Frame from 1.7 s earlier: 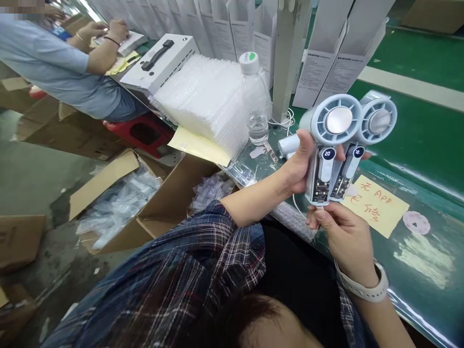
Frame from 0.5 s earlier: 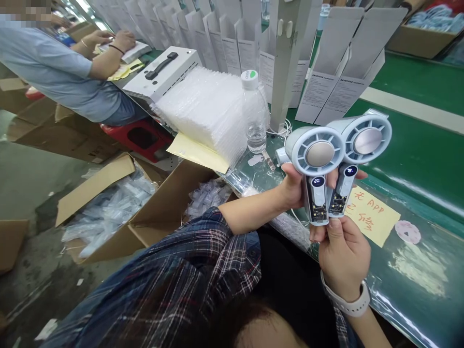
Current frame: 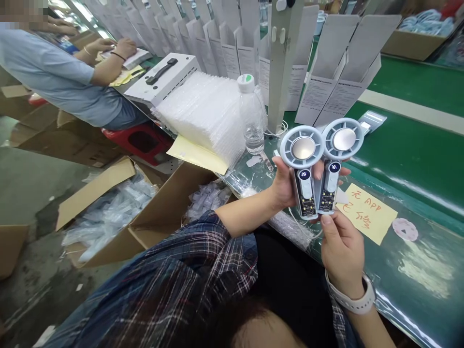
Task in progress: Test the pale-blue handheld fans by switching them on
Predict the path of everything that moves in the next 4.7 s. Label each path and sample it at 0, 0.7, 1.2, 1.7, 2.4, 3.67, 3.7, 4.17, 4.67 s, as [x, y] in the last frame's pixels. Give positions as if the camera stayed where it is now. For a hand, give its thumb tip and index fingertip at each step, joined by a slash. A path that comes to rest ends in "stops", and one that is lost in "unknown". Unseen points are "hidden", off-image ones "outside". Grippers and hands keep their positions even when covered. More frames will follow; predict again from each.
pale-blue handheld fan: [303, 166] [264, 161] [313, 180] [336, 174] [338, 183] [339, 181] [339, 181] [337, 178] [343, 183]
pale-blue handheld fan: [337, 159] [293, 153] [351, 171] [364, 173] [418, 220] [398, 222] [398, 223] [394, 219] [390, 223]
pale-blue handheld fan: [370, 123] [373, 132] [368, 154] [361, 193] [361, 193] [361, 193] [361, 193] [361, 193] hidden
white charging cable: [301, 220] [283, 221] [309, 240] [336, 235] stops
left hand: [273, 148]/[313, 178] [232, 144]/[274, 171] [277, 152]/[316, 187] [342, 188]/[358, 189] [343, 223]/[334, 190] [344, 207]/[332, 191] [344, 207]/[333, 190] [340, 202]/[330, 188] unknown
right hand: [321, 212]/[313, 223] [340, 150]/[348, 152] [326, 225]/[320, 234] [361, 236]/[363, 219] [384, 239]/[382, 220] [378, 234]/[369, 220] [378, 233]/[369, 218] [378, 231]/[364, 217] [396, 235]/[367, 221]

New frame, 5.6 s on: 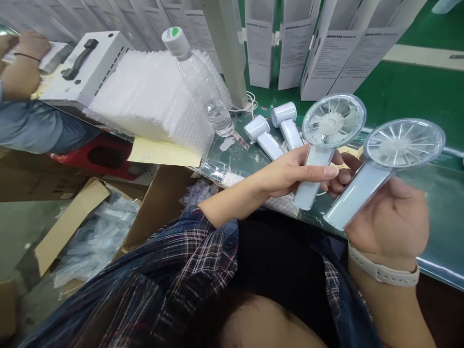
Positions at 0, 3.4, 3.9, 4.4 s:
pale-blue handheld fan: [325, 145] [202, 153] [204, 159] [221, 166]
small flat metal blade: [241, 140] hidden hidden [251, 167]
left hand: [344, 170]/[336, 164] [202, 165]/[218, 158] [199, 161]/[212, 157] [217, 171]/[226, 165]
right hand: [387, 167]/[351, 161] [311, 138]/[311, 124] [247, 165]/[246, 154] [266, 172]/[271, 170]

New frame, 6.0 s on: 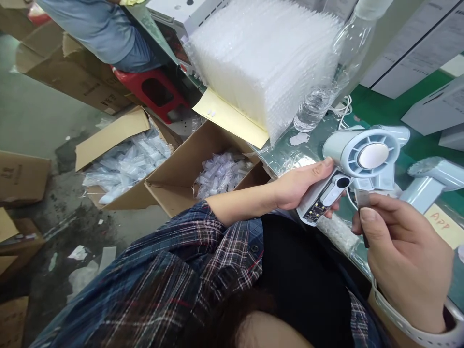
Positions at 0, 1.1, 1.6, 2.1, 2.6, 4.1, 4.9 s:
pale-blue handheld fan: [344, 174] [350, 169] [349, 181] [346, 177] [341, 173] [304, 157] [310, 163]
small flat metal blade: [362, 199] [359, 200] [353, 207] [353, 210] [357, 202] hidden hidden
left hand: [337, 156]/[344, 184] [354, 169]/[342, 171] [351, 174]/[336, 190] [342, 172]/[339, 186] [336, 178]/[337, 178] [305, 174]/[310, 172] [307, 157]/[313, 163]
right hand: [357, 210]/[356, 203] [362, 209]/[360, 208] [355, 212]/[353, 214] [356, 216]/[354, 215] [359, 208]/[357, 207] [324, 171]/[327, 168] unknown

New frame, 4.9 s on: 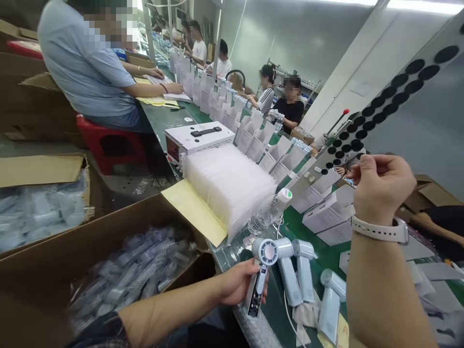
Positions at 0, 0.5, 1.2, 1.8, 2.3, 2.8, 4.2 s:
pale-blue handheld fan: [261, 271] [260, 267] [267, 273] [322, 332] outside outside outside
pale-blue handheld fan: [331, 300] [331, 300] [331, 300] [331, 300] [331, 300] [331, 300] [328, 285]
pale-blue handheld fan: [287, 269] [287, 269] [287, 269] [287, 269] [287, 269] [287, 269] [314, 281]
white charging cable: [290, 317] [290, 317] [290, 317] [290, 317] [290, 317] [290, 317] outside
round black sticker: [360, 157] hidden hidden [321, 343] outside hidden hidden
left hand: [259, 266]/[263, 270] [259, 271]/[263, 272] [261, 272]/[267, 271] [313, 321]/[314, 319] [324, 328]/outside [344, 318]/[342, 296] [297, 254]/[318, 283]
right hand: [357, 151]/[362, 159] [342, 151]/[335, 157] [300, 242]/[305, 252] [322, 344]/outside outside/[329, 330] outside [324, 334]/[321, 333]

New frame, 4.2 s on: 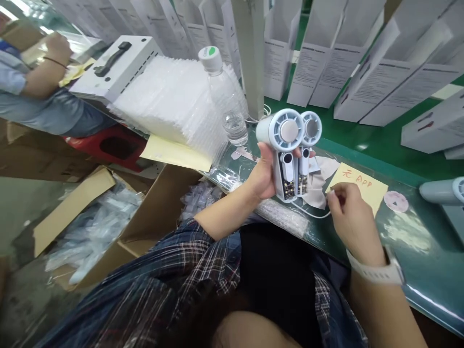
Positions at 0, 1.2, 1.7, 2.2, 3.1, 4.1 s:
pale-blue handheld fan: [307, 147] [304, 144] [316, 142] [383, 191] [362, 190] [367, 196]
pale-blue handheld fan: [283, 150] [269, 152] [279, 159] [302, 153] [323, 173] [319, 174]
white charging cable: [316, 216] [288, 213] [295, 216] [275, 153] stops
left hand: [257, 133]/[305, 153] [227, 135]/[277, 163] [244, 156]/[294, 168] [300, 164]/[317, 168] [325, 222]/[323, 189] [321, 205]/[316, 180]
right hand: [326, 192]/[327, 192] [298, 205]/[298, 218] [304, 205]/[302, 220] [342, 209]/[348, 196] [338, 210]/[335, 195] [347, 214]/[343, 198]

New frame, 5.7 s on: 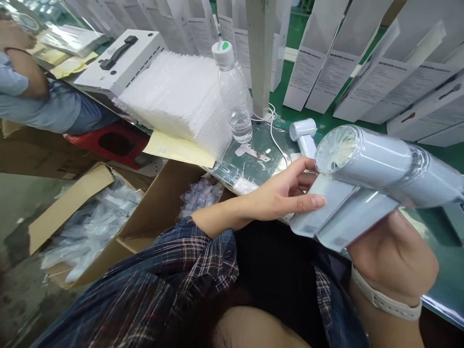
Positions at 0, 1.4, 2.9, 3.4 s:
pale-blue handheld fan: [395, 198] [382, 191] hidden hidden
pale-blue handheld fan: [344, 176] [336, 174] [222, 172] [350, 160]
left hand: [339, 211]/[326, 180] [331, 212]/[314, 176] [285, 109]/[269, 116] [378, 151]/[349, 141]
right hand: [390, 207]/[369, 195] [376, 193]/[370, 178] unknown

